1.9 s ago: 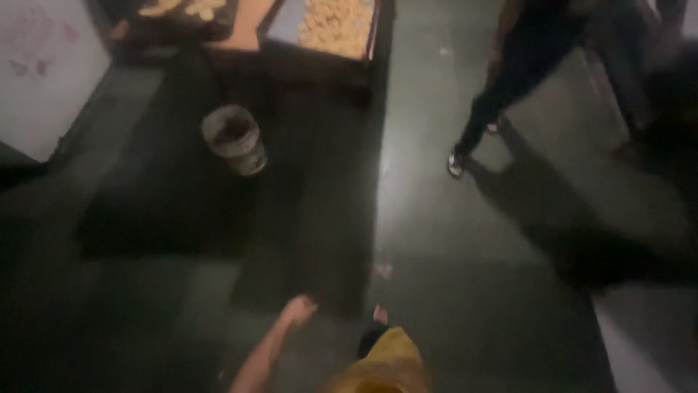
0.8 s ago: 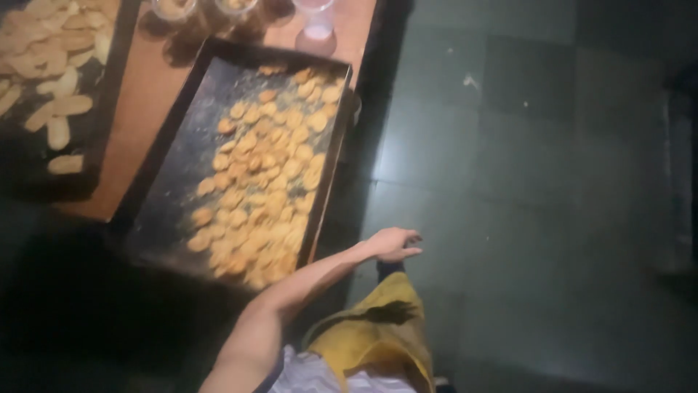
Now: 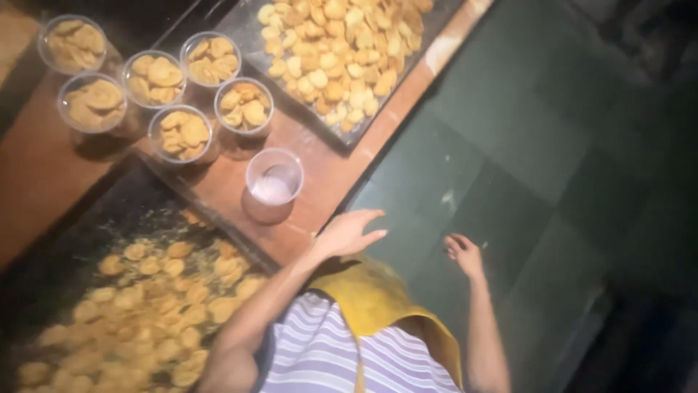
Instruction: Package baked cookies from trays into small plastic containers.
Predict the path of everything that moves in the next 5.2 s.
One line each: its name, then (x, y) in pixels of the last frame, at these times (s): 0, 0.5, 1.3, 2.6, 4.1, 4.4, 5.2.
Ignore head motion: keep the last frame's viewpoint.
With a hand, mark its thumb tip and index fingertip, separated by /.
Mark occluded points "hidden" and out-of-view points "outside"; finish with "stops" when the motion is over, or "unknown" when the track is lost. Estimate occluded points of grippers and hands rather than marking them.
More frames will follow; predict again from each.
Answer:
clear plastic cup: (274, 181) (274, 181) (301, 157) (300, 121) (305, 137) stops
handful of golden cookies: hidden hidden hidden hidden outside (351, 54) hidden
left hand: (383, 230)/(380, 210) (322, 103)/(304, 93) (289, 180)/(274, 177) (314, 99)/(289, 96) (318, 1)/outside (316, 113)/(295, 107) (319, 81)/(307, 61)
right hand: (449, 236)/(449, 232) (381, 48)/(376, 19) (367, 47)/(349, 34) outside outside (360, 55)/(339, 44) (331, 75)/(316, 60)

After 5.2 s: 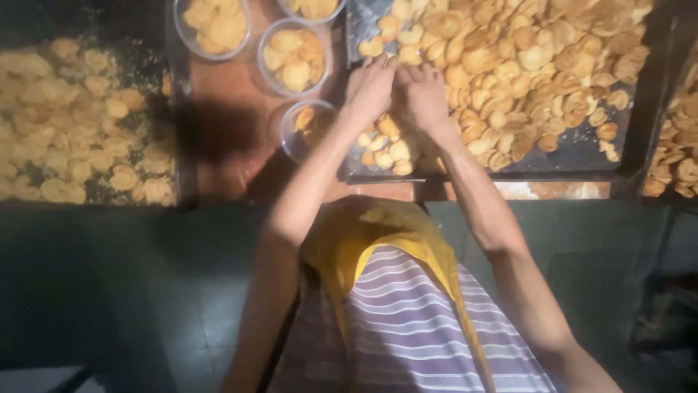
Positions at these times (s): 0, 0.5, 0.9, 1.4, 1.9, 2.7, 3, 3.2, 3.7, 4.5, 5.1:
small stack of golden cookies: hidden hidden hidden (359, 127) (260, 169) hidden hidden hidden hidden hidden hidden
small stack of golden cookies: hidden hidden hidden hidden hidden hidden hidden (401, 63) (415, 70) (308, 129) hidden
left hand: (382, 90)/(392, 62) (391, 65)/(396, 54) (405, 58)/(408, 47) (366, 134)/(363, 118) (265, 176)/(256, 162) (401, 75)/(402, 51) (401, 55)/(400, 41) (407, 68)/(399, 55) (420, 81)/(417, 67) (316, 144)/(308, 118) (387, 110)/(387, 102)
right hand: (393, 101)/(397, 74) (455, 9)/outside (435, 7)/outside (431, 32)/(436, 22) (310, 145)/(306, 118) (439, 125)/(449, 100) (456, 60)/(462, 33) (457, 72)/(444, 44) (438, 87)/(441, 77) (372, 142)/(381, 125) (446, 98)/(455, 75)

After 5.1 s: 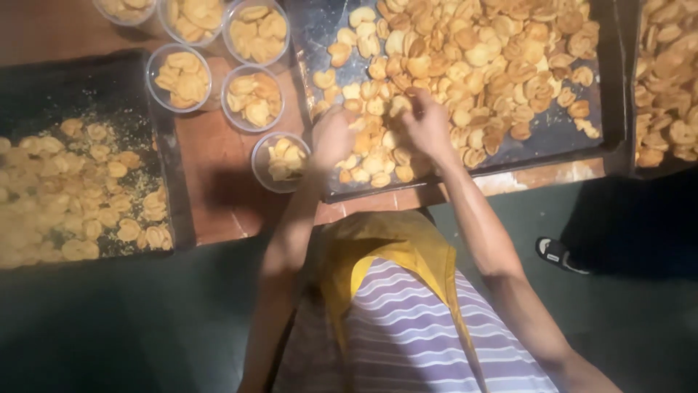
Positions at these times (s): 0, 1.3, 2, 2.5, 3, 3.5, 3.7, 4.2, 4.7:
small stack of golden cookies: (356, 124) (252, 198) hidden hidden hidden hidden hidden hidden hidden
small stack of golden cookies: hidden hidden hidden hidden hidden hidden hidden (394, 158) (322, 213)
left hand: (353, 131)/(351, 123) (257, 213)/(247, 206) (252, 163)/(244, 153) (280, 173)/(267, 155) (287, 181)/(272, 172) (253, 165)/(249, 163) (261, 168)/(250, 164) (247, 170)/(238, 159) (315, 214)/(317, 208)
right hand: (402, 110)/(407, 88) (277, 190)/(271, 167) (388, 172)/(392, 162) (390, 156)/(394, 146) (350, 171)/(357, 161) (383, 173)/(389, 166) (392, 170)/(397, 161) (401, 156)/(402, 146) (334, 208)/(330, 197)

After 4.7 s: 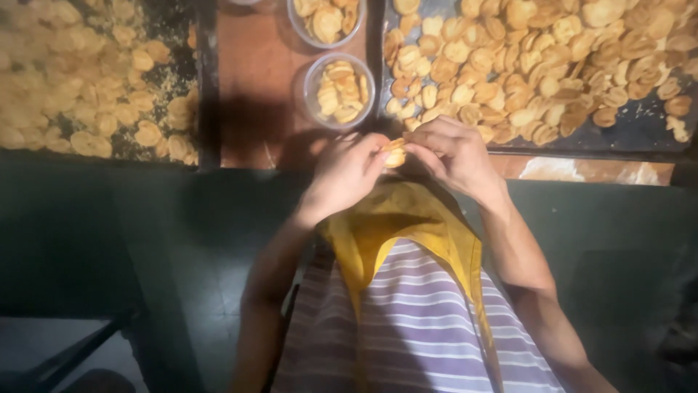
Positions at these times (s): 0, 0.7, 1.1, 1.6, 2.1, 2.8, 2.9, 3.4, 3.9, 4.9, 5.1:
small stack of golden cookies: (394, 153) (221, 197) (178, 152) hidden hidden hidden hidden hidden hidden hidden hidden
small stack of golden cookies: hidden hidden hidden hidden hidden (475, 88) (474, 89) (472, 107) (419, 132) (296, 80) (315, 87)
left hand: (387, 152)/(387, 147) (205, 196)/(208, 191) (170, 164)/(166, 154) (324, 104)/(318, 90) (435, 117)/(437, 101) (480, 87)/(479, 70) (482, 94)/(484, 77) (479, 116)/(475, 98) (423, 140)/(422, 120) (303, 91)/(298, 66) (321, 96)/(317, 72)
right hand: (409, 151)/(408, 136) (233, 185)/(232, 176) (241, 173)/(229, 167) (398, 153)/(401, 135) (546, 66)/(585, 35) (590, 37)/(606, 0) outside outside (606, 0)/outside (345, 95)/(352, 84) (349, 95)/(349, 81)

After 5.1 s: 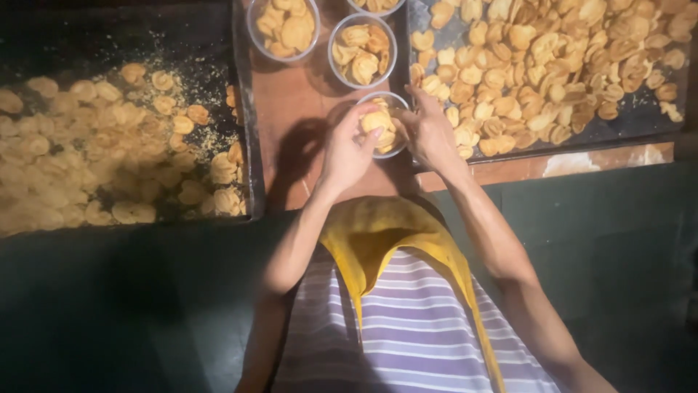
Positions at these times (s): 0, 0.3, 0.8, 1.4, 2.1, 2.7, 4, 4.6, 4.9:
left hand: (379, 129)/(376, 108) (375, 128)/(368, 105) (383, 130)/(367, 95) (337, 161)/(319, 144) (325, 176)/(314, 156) (359, 174)/(345, 159) (301, 183)/(289, 166) (293, 179)/(284, 161) (299, 177)/(291, 159)
right hand: (398, 125)/(397, 112) (396, 128)/(399, 117) (429, 109)/(430, 92) (431, 91)/(440, 70) (408, 105)/(407, 92) (501, 15)/outside (375, 137)/(376, 126) (380, 156)/(392, 135) (382, 150)/(395, 140)

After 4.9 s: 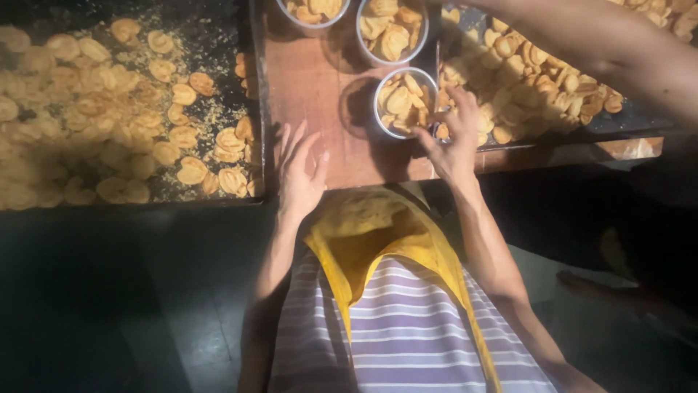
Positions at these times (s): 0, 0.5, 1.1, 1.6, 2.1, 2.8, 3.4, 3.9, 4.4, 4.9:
clear plastic cup: (406, 103) (406, 103) (406, 103) (406, 103) (406, 103) (410, 107) outside outside stops
golden heart-shaped cookie: hidden hidden (458, 94) (418, 112) hidden hidden hidden hidden hidden hidden
left hand: (328, 156)/(320, 137) (347, 151)/(337, 132) (348, 158)/(339, 140) (344, 163)/(336, 143) (348, 159)/(339, 140) (426, 158)/(423, 73) (464, 58)/outside (474, 113)/(469, 58) (508, 117)/(497, 72) (553, 138)/(554, 102)
right hand: (415, 131)/(430, 121) (455, 92)/(460, 83) (455, 97)/(466, 87) (404, 130)/(412, 117) (457, 61)/(463, 58) (437, 113)/(441, 103) (499, 160)/(502, 154) (553, 112)/(543, 112) (602, 110)/(597, 104) outside

